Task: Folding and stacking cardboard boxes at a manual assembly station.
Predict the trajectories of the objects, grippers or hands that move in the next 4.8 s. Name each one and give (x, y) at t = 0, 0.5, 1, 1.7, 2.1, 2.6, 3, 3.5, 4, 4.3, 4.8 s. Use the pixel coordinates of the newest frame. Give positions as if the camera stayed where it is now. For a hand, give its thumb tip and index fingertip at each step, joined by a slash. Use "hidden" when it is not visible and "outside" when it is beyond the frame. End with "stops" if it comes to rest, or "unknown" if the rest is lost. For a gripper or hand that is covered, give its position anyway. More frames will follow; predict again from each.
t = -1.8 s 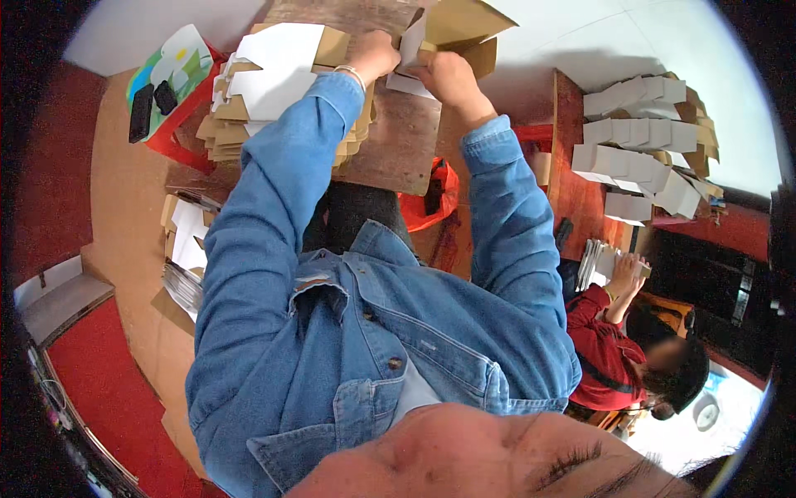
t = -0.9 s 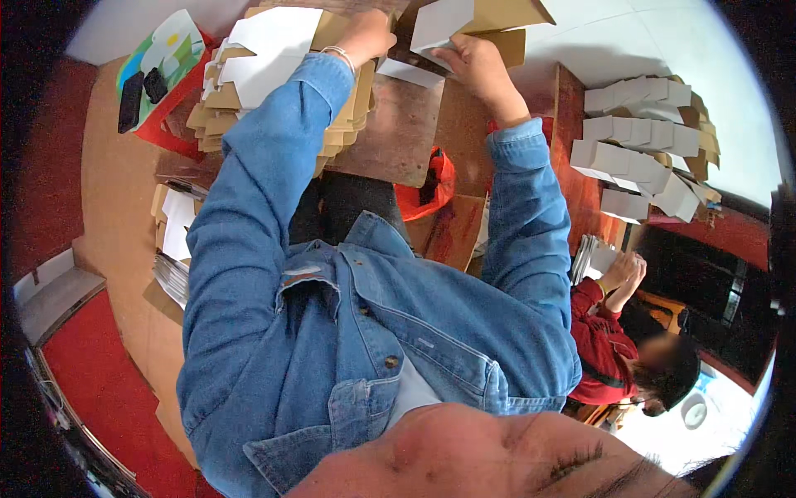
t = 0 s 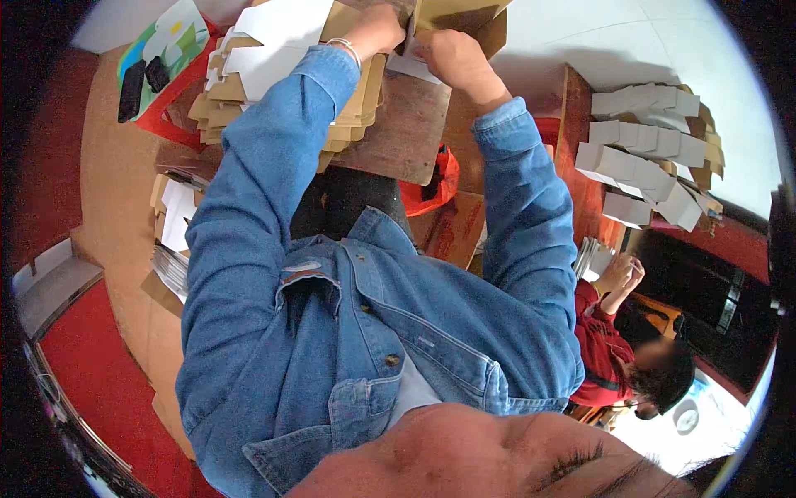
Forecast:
white and brown cardboard box: (445, 22) (442, 22) (448, 25) (455, 46) stops
white and brown cardboard box: hidden hidden hidden (303, 74) (298, 76) (274, 112) (338, 162) (384, 204) (410, 230) (402, 218) (407, 224)
left hand: (390, 32)/(380, 31) (388, 36)/(377, 35) (393, 33)/(384, 37) (310, 31)/(300, 17) (269, 106)/(251, 73) (276, 145)/(202, 89) (303, 254)/(263, 151) (343, 248)/(337, 212) (383, 251)/(390, 248) (386, 221)/(377, 196) (387, 245)/(389, 203)
right hand: (429, 54)/(426, 48) (413, 50)/(417, 40) (416, 50)/(421, 39) (469, 131)/(472, 124) (342, 97)/(365, 74) (316, 113)/(315, 111) (402, 183)/(384, 146) (427, 198)/(411, 178) (422, 226)/(433, 193) (454, 202)/(456, 188) (450, 204)/(455, 192)

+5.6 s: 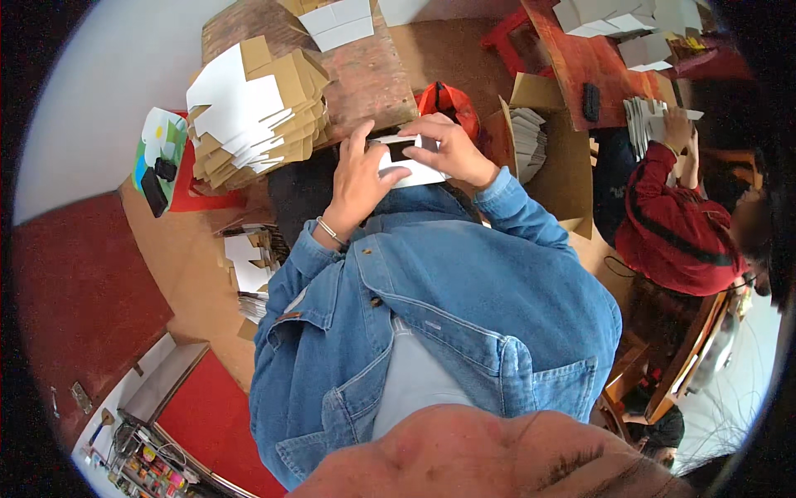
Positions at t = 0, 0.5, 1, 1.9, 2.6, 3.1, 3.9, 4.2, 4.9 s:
white and brown cardboard box: (408, 159) (398, 164) (401, 161) (389, 160) (397, 157) (394, 153) (394, 149) (381, 110) (373, 81)
left hand: (404, 172)/(389, 149) (392, 160)/(370, 124) (404, 193)/(396, 162) (400, 187)/(372, 151) (392, 160)/(366, 113) (360, 124)/(385, 125) (347, 135)/(378, 137) (353, 140)/(345, 124) (381, 96)/(378, 100)
right hand: (412, 154)/(405, 135) (393, 133)/(396, 126) (406, 137)/(395, 135) (397, 183)/(393, 135) (423, 181)/(405, 118) (433, 195)/(410, 105) (414, 104)/(408, 87) (406, 55)/(405, 47) (381, 35)/(377, 26)

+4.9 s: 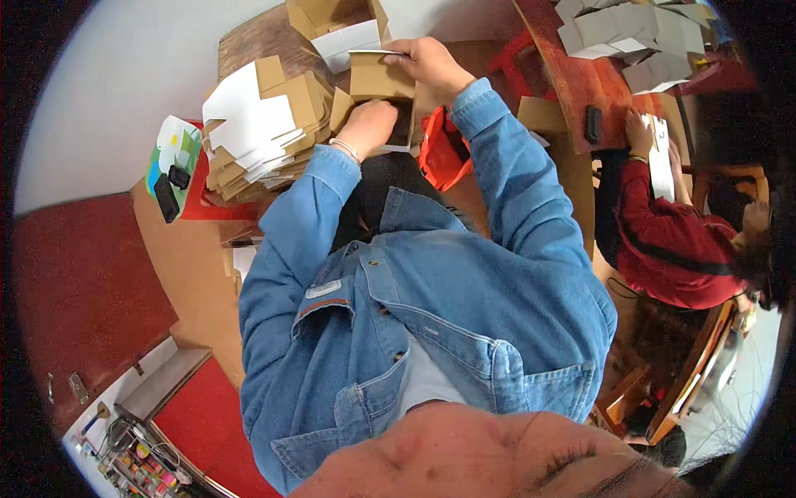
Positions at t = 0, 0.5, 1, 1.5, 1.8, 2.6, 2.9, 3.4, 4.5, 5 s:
white and brown cardboard box: (379, 106) (380, 97) (369, 109) (390, 115) (350, 23) outside outside outside (307, 20) (307, 20)
white and brown cardboard box: hidden hidden hidden hidden hidden hidden hidden hidden (253, 133) (326, 127)
left hand: (387, 120)/(384, 123) (394, 152)/(386, 138) (401, 149)/(395, 143) (361, 129)/(352, 126) (304, 38)/(300, 41) outside/(284, 1) (278, 3)/(282, 7) (286, 0)/(281, 12) (276, 153)/(215, 144) (291, 211)/(249, 170)
right hand: (387, 61)/(383, 51) (412, 54)/(421, 38) (404, 130)/(419, 73) (433, 107)/(438, 101) (420, 18)/(429, 13) outside outside outside (280, 126)/(285, 115) (377, 139)/(362, 118)

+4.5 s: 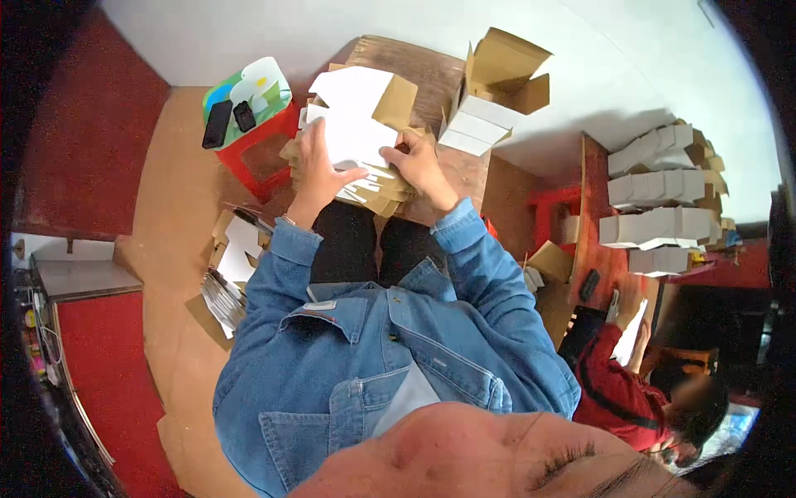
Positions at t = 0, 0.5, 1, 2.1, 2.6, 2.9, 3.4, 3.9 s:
white and brown cardboard box: (358, 139) (427, 184) (440, 230) (459, 243) (455, 250) (454, 251) (445, 255) (473, 243)
left hand: (364, 170)/(326, 121) (381, 234)/(369, 175) (423, 257)/(425, 232) (456, 242)/(445, 190) (459, 275)/(465, 246) (458, 277)/(448, 232) (450, 281)/(439, 223) (452, 272)/(436, 212)
right hand: (382, 151)/(391, 145) (461, 220)/(456, 196) (474, 241)/(463, 224) (486, 242)/(491, 222) (469, 238)/(470, 224) (464, 248)/(463, 234) (450, 267)/(465, 233) (486, 248)/(494, 224)

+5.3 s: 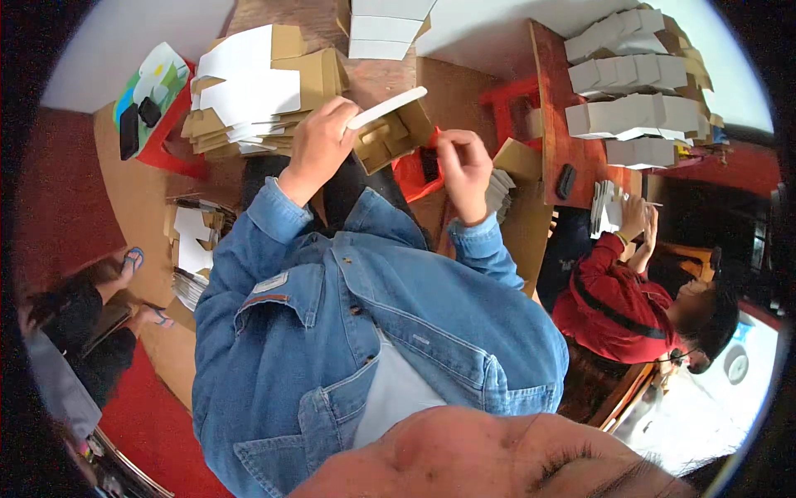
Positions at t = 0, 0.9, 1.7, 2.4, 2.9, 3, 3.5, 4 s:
white and brown cardboard box: (391, 132) (393, 106) (410, 118) outside outside outside outside outside
left hand: (359, 123)/(359, 113) (376, 83)/(366, 66) (375, 131)/(372, 127) outside outside outside outside outside
right hand: (442, 142)/(443, 135) (418, 114)/(436, 87) (433, 122)/(441, 111) outside outside outside outside outside

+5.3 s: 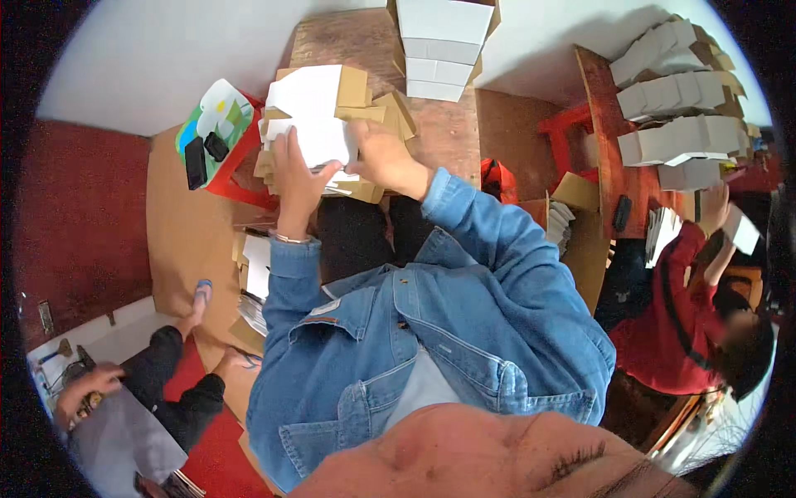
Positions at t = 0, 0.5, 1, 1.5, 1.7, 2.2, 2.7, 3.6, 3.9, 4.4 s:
white and brown cardboard box: (321, 141) (304, 142) (422, 172) (443, 219) (458, 227) (462, 218) (478, 216) (469, 220) (472, 229) (479, 229)
left hand: (338, 164)/(295, 128) (321, 160)/(271, 142) (371, 236)/(336, 166) (436, 250)/(438, 244) (461, 265)/(467, 261) (481, 264)/(500, 256) (470, 253)/(482, 232) (455, 222)/(443, 211) (460, 235)/(457, 215) (466, 256)/(469, 204)
right hand: (346, 168)/(350, 127) (328, 155)/(335, 140) (476, 192)/(448, 161) (487, 200)/(483, 188) (470, 258)/(467, 199) (493, 261)/(475, 214) (513, 204)/(513, 196) (498, 213)/(502, 201) (487, 215)/(502, 191) (491, 214)/(496, 195)

